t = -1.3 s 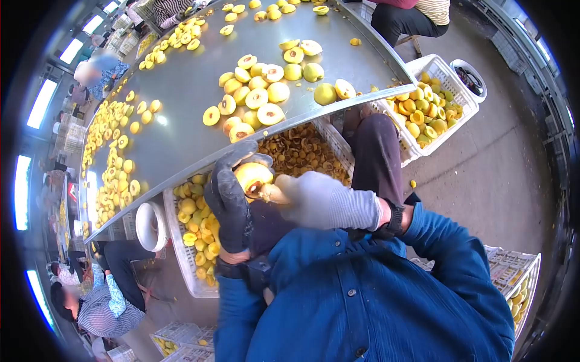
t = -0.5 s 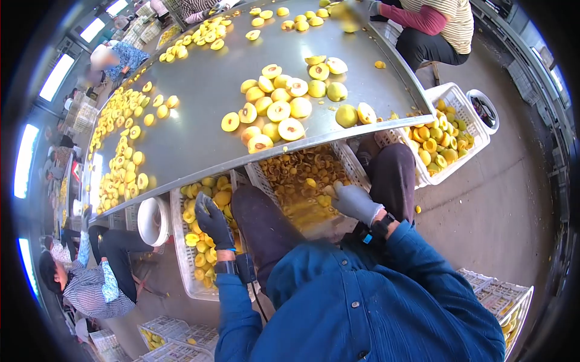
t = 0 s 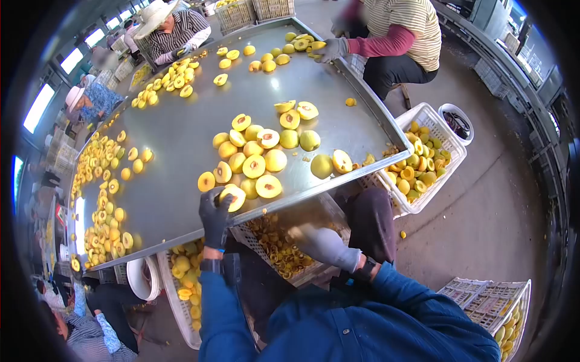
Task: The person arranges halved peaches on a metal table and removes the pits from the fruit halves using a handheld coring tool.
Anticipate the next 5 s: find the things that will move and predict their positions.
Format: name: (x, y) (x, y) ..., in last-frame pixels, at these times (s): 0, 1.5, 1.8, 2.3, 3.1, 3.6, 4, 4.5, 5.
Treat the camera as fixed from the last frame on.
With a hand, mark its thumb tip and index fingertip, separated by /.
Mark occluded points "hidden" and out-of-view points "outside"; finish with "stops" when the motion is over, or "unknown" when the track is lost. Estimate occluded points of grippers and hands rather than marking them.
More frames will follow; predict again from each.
wooden-handled coring tool: (297, 233) (309, 239) (308, 231) (308, 228) (307, 236) (292, 257) (287, 264) (293, 275) (289, 290)
yellow peach half: (232, 197) (288, 247) (291, 237) (292, 232) (290, 244) (274, 262) (275, 273) (279, 268) (280, 279)
left hand: (232, 198)/(224, 191) (291, 245)/(287, 229) (291, 230)/(288, 216) (292, 223)/(291, 210) (286, 239)/(287, 223) (257, 256)/(265, 233) (247, 265)/(264, 241) (250, 256)/(260, 236) (244, 268)/(270, 246)
right hand: (297, 241)/(299, 231) (299, 253)/(291, 252) (299, 240)/(294, 244) (299, 240)/(294, 243) (297, 261)/(290, 247) (295, 267)/(293, 257) (295, 275)/(291, 266) (291, 292)/(293, 292) (294, 310)/(295, 310)

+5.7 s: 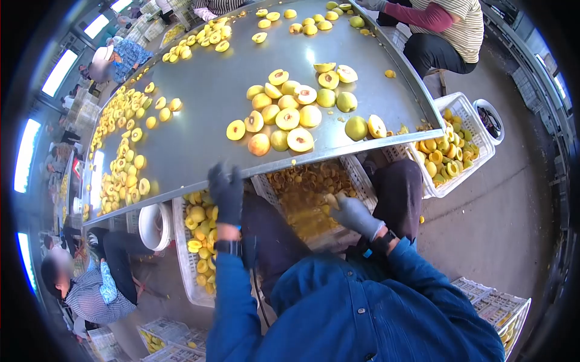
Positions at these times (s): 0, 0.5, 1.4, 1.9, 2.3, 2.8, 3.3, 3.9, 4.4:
wooden-handled coring tool: (332, 201) (307, 192) (304, 217) (310, 241) (317, 214) (334, 209) (303, 168) (298, 211) (299, 225)
red-blushed peach half: (258, 144) (257, 156) (292, 202) (309, 220) (272, 191) hidden hidden hidden hidden
yellow peach half: (236, 130) (236, 130) (236, 130) (236, 130) (236, 130) (236, 130) (251, 158) (282, 205) (288, 209)
left hand: (238, 168)/(226, 158) (248, 155)/(253, 143) (266, 208)/(282, 178) (290, 209)/(313, 203) (266, 198)/(271, 175) (211, 154)/(200, 147) (251, 153)/(249, 146) (254, 194)/(266, 173) (259, 193)/(276, 172)
right hand: (331, 206)/(337, 204) (311, 209)/(318, 198) (308, 236)/(316, 221) (311, 263)/(307, 261) (317, 236)/(310, 234) (336, 216)/(339, 212) (295, 178)/(304, 166) (304, 227)/(309, 214) (298, 243)/(302, 241)

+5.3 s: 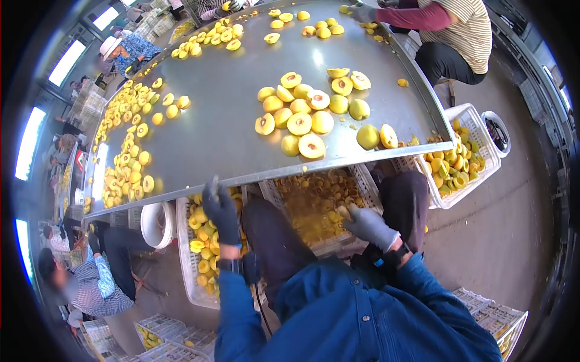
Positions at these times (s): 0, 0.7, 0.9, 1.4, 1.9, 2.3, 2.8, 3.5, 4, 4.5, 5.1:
wooden-handled coring tool: (343, 213) (330, 163) (338, 179) (401, 119) (381, 102) (360, 133) (331, 202) (315, 225) (326, 245) (343, 208) (352, 164)
yellow peach half: (265, 124) (299, 168) (320, 191) (386, 102) (378, 42) (378, 42) (378, 42) hidden hidden hidden hidden
greenish-yellow peach half: (291, 145) (291, 145) (291, 145) (291, 145) (291, 145) (291, 145) (304, 192) (301, 212) (308, 216) (235, 215) hidden
yellow peach half: (283, 118) (283, 118) (283, 118) (283, 118) (284, 122) (283, 136) (283, 160) stops
orange-yellow peach half: (273, 104) (273, 104) (273, 104) (273, 104) (270, 111) (268, 118) (268, 123) stops
yellow peach half: (285, 93) (285, 93) (285, 93) (285, 93) (286, 93) (280, 112) (272, 140) stops
yellow peach half: (299, 123) (299, 123) (299, 123) (299, 123) (299, 123) (292, 125) (313, 131) stops
orange-yellow peach half: (300, 107) (300, 107) (300, 107) (300, 107) (300, 107) (320, 117) stops
left hand: (223, 186)/(214, 177) (304, 182)/(295, 147) (321, 208)/(314, 167) (292, 157)/(281, 132) (291, 96)/(283, 85) (292, 122)/(285, 103) (285, 197)/(293, 166) (274, 208)/(304, 195) (283, 208)/(315, 200) (223, 212)/(226, 202) (310, 144)/(306, 134)
right hand: (343, 218)/(350, 215) (317, 176)/(315, 173) (326, 194)/(323, 190) (390, 110)/(388, 116) (375, 108)/(370, 112) (351, 143)/(353, 141) (324, 215)/(333, 210) (317, 244)/(324, 232) (332, 263)/(331, 278) (347, 217)/(353, 210) (347, 174)/(353, 167)

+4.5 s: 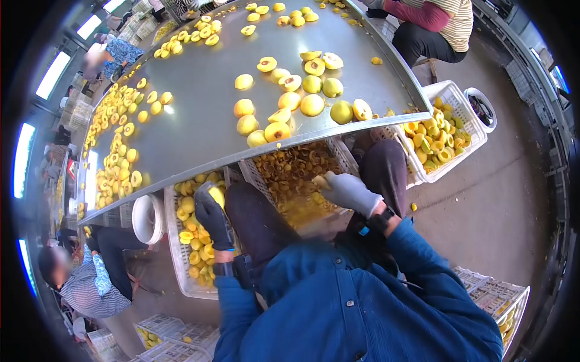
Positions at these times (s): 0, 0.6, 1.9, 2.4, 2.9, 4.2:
wooden-handled coring tool: (320, 182) (322, 135) (289, 197) (300, 197) (316, 190) (306, 161)
yellow peach half: (277, 132) (282, 122) (275, 176) (261, 180) hidden hidden
yellow peach half: (257, 139) (257, 139) (257, 139) (257, 139) (259, 136) (277, 140)
left hand: (202, 191)/(205, 183) (282, 120)/(277, 112) (241, 163)/(270, 148) (242, 171)/(263, 158) (260, 139)/(245, 133) (256, 125)/(273, 116)
right hand: (324, 190)/(330, 183) (317, 144)/(324, 138) (289, 225)/(298, 231) (300, 218)/(300, 221) (318, 200)/(324, 192) (306, 178)/(317, 166)

